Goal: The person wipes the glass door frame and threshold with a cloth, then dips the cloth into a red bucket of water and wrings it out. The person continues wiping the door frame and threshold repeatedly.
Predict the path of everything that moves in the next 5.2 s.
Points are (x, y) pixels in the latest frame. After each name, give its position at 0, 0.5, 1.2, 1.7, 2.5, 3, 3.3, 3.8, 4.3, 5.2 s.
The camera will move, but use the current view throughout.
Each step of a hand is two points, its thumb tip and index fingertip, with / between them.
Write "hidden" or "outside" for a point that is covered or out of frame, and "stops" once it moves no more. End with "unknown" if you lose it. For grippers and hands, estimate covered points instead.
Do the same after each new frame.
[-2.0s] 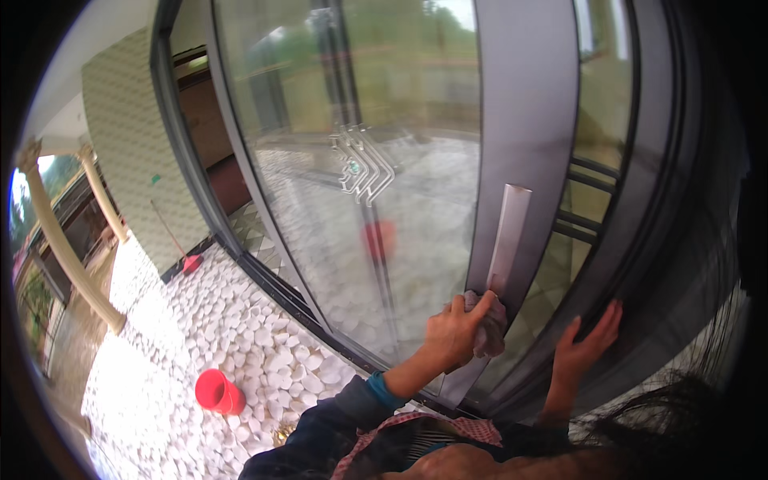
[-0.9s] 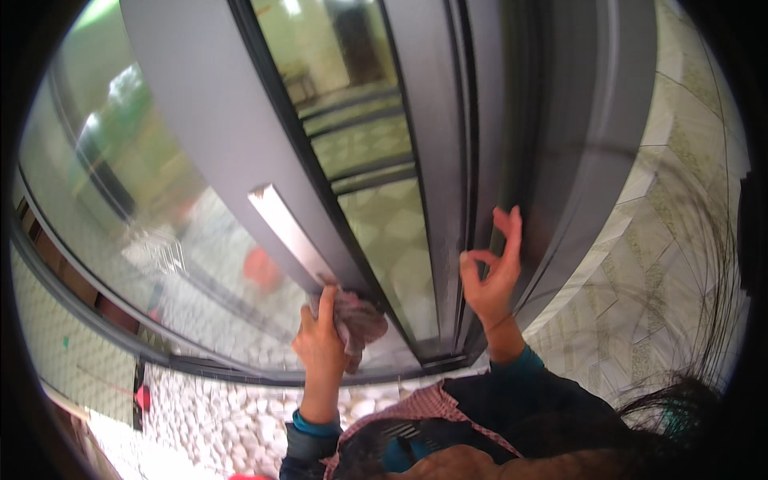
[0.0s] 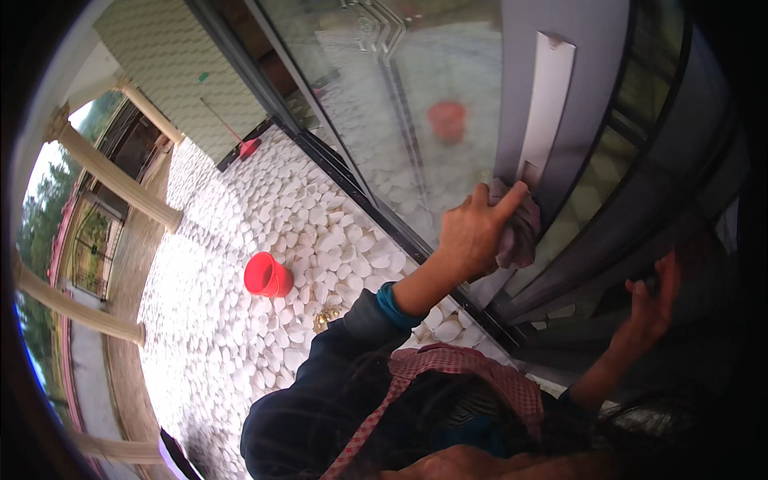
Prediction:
purple-grey cleaning cloth: (517, 228) (514, 209) (470, 195) (431, 170) (368, 127) (330, 245) (311, 263) (303, 263) (286, 238) (269, 225)
grey-framed sliding glass door: (432, 102) (428, 87) (413, 125) (383, 125) (334, 97) (320, 95) (309, 93) (298, 94) (289, 84) (279, 98)
left hand: (495, 227)/(522, 183) (495, 222)/(516, 172) (453, 184)/(470, 149) (416, 157)/(428, 126) (361, 134)/(362, 98) (327, 247)/(316, 223) (315, 263)/(296, 251) (304, 263)/(288, 258) (288, 238)/(275, 232) (270, 225)/(262, 222)
right hand: (641, 282)/(668, 252) (585, 212)/(620, 187) (513, 178)/(535, 131) (458, 156)/(481, 104) (395, 112)/(419, 70) (363, 98)/(375, 61) (336, 94)/(355, 56) (318, 86)/(332, 54) (311, 76)/(327, 48) (292, 72)/(307, 48)

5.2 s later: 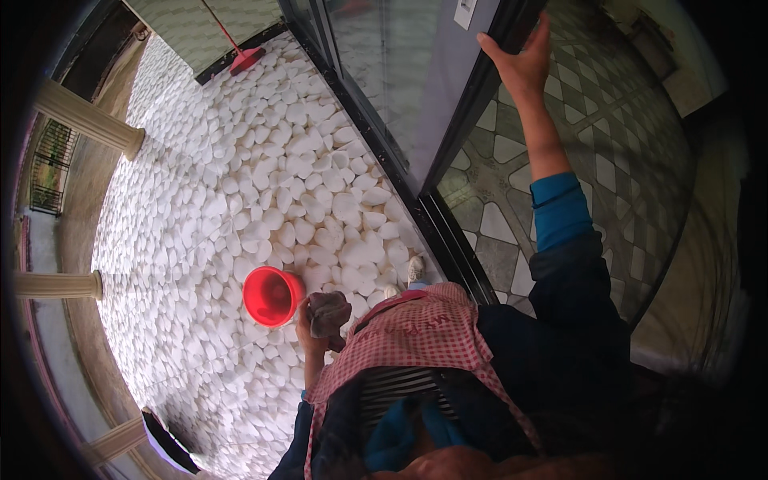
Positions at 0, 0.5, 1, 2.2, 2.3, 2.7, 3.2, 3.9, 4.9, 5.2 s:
purple-grey cleaning cloth: (328, 313) (334, 307) (336, 308) (465, 249) (463, 256) (426, 261) (421, 253) (418, 251) stops
grey-framed sliding glass door: (408, 72) (384, 32) (377, 30) (305, 22) stops
left hand: (332, 315)/(311, 298) (338, 310)/(313, 295) (341, 309)/(315, 296) (434, 239)/(442, 226) (423, 218)/(426, 218) (400, 197)/(401, 185) (395, 186)/(399, 168) (403, 192)/(405, 181) (395, 184)/(399, 166) (395, 183)/(399, 166)
right hand: (480, 40)/(537, 13) (443, 12)/outside (423, 1)/outside (451, 242)/(452, 231) (448, 245)/(448, 237) (422, 250)/(418, 244) (426, 252)/(418, 242) (421, 251)/(420, 243) stops

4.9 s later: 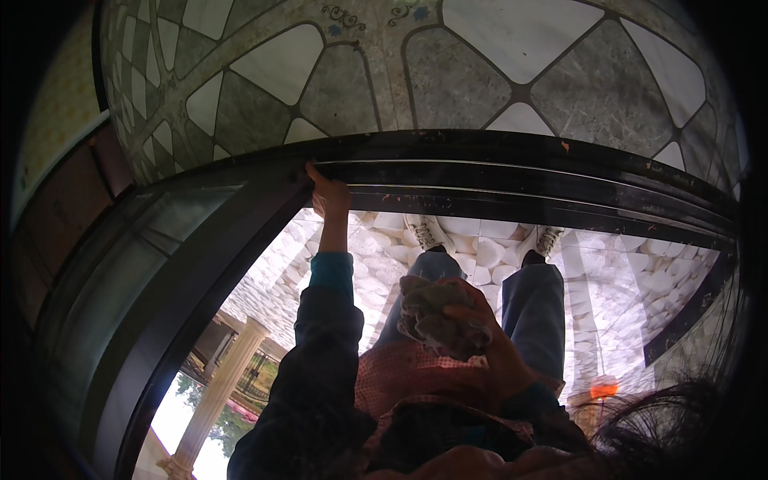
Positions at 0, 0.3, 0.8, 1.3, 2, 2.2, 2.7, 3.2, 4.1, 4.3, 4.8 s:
purple-grey cleaning cloth: (439, 316) (439, 317) (438, 319) (437, 317) (438, 315) (438, 316) (438, 316) (438, 316) (436, 317) (438, 314) (443, 291)
left hand: (334, 181)/(303, 164) (334, 179)/(305, 159) (355, 180)/(331, 163) (325, 177)/(311, 168) (319, 167)/(316, 170) (354, 196)/(348, 199) (326, 180)/(320, 182) (317, 169)/(316, 171) (330, 178)/(328, 179) (371, 228)/(366, 231) (380, 286)/(374, 268)
right hand: (445, 311)/(435, 285) (445, 312)/(434, 287) (443, 312)/(431, 289) (441, 314)/(432, 288) (443, 313)/(434, 286) (443, 311)/(433, 285) (442, 314)/(433, 285) (443, 315)/(433, 286) (441, 315)/(432, 288) (441, 312)/(430, 285) (447, 284)/(436, 260)

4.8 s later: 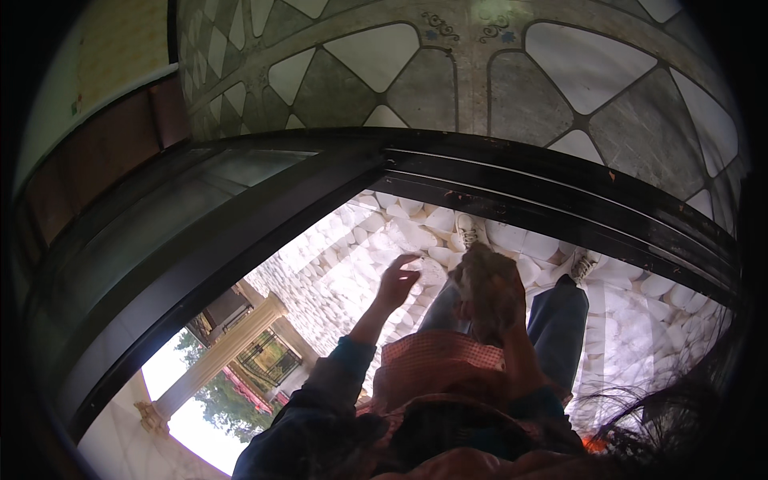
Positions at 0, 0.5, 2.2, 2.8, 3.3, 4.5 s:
purple-grey cleaning cloth: (484, 288) (373, 298) (357, 181) (376, 242) (236, 284) (185, 443)
left hand: (423, 277)/(420, 259) (386, 322)/(362, 297) (364, 191)/(361, 189) (372, 259)/(372, 239) (263, 267)/(259, 260) (214, 472)/(173, 432)
right hand: (489, 281)/(483, 259) (485, 273)/(482, 252) (514, 281)/(507, 260) (519, 280)/(515, 267) (555, 310)/(549, 311) (198, 449)/(166, 408)

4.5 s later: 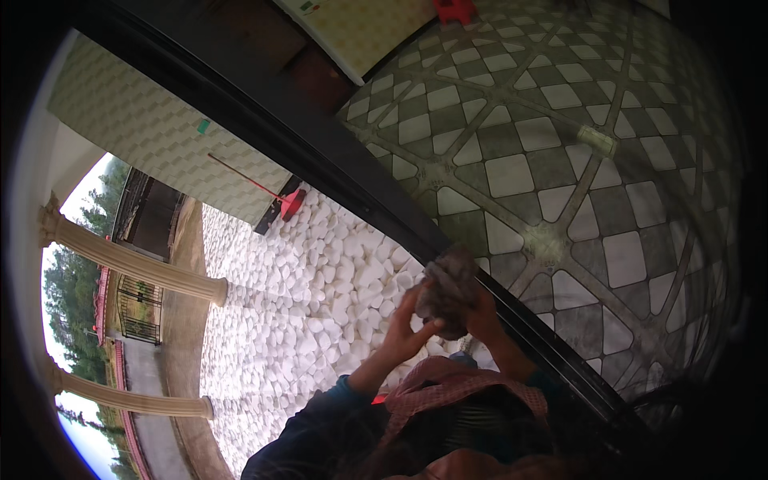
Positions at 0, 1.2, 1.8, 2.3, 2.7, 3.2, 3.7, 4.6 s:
purple-grey cleaning cloth: (448, 292) (307, 182) (444, 275) (417, 250) (433, 272) (179, 26) (177, 25) hidden
left hand: (438, 319)/(427, 284) (358, 289)/(360, 286) (365, 304)/(366, 299) (362, 303)/(364, 297) (385, 291)/(385, 282) (377, 284)/(376, 275) (365, 276)/(364, 271) (360, 175)/(312, 151)
right hand: (449, 300)/(452, 272) (320, 216)/(316, 172) (437, 287)/(445, 269) (418, 263)/(418, 255) (431, 258)/(435, 247) (167, 15)/outside (191, 60)/(177, 42) unknown

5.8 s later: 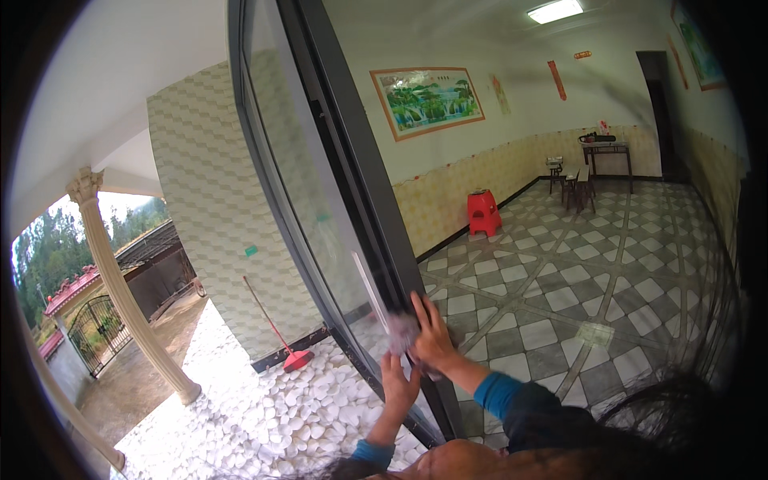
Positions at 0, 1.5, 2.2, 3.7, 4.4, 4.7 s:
purple-grey cleaning cloth: (403, 332) (441, 448) outside (494, 475) (480, 470) outside
left hand: (416, 368)/(402, 348) (440, 453)/(445, 450) outside outside stops
right hand: (408, 340)/(409, 324) outside outside (496, 478)/(491, 471) (475, 477)/(471, 470) outside

